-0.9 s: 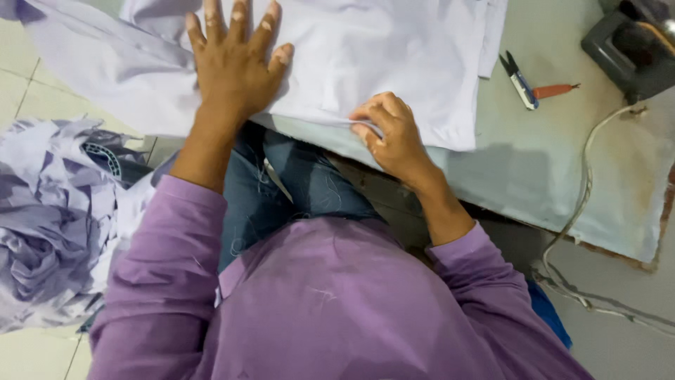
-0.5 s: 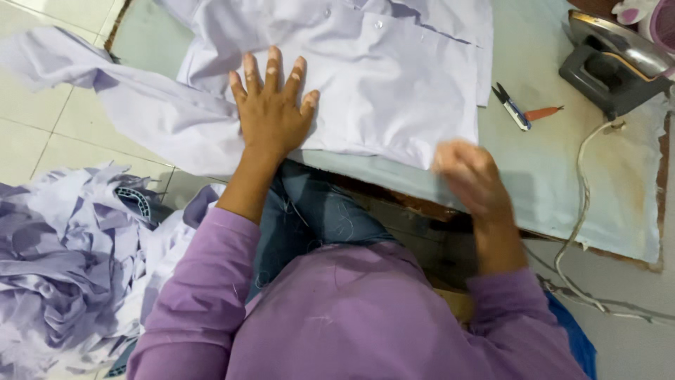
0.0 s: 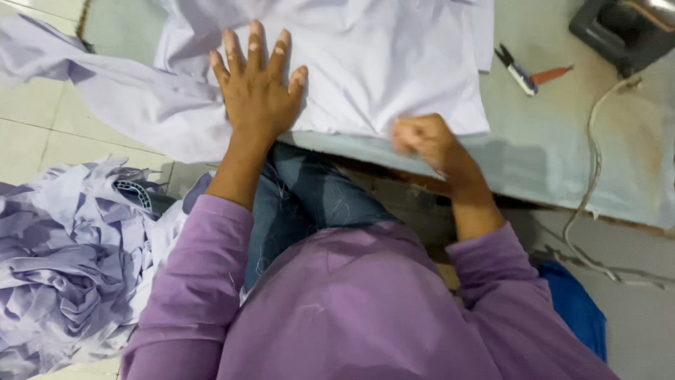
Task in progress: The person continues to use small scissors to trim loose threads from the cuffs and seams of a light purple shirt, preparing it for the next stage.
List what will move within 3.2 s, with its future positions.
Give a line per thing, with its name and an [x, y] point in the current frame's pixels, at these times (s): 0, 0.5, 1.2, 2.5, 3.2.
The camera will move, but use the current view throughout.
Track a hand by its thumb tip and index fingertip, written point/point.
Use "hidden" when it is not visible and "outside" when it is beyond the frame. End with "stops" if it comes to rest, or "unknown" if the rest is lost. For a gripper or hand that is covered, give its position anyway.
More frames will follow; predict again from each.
light purple button-up shirt: [337, 44] [339, 32] [353, 30] [342, 28] [343, 54]
small thread scissors: [517, 71] [517, 71] outside outside [423, 78]
left hand: [303, 73]/[283, 32] outside outside [317, 55]/[295, 18] [320, 58]/[297, 30]
right hand: [398, 127]/[408, 148] [472, 122]/[472, 94] [513, 22]/outside outside [388, 89]/[390, 87]

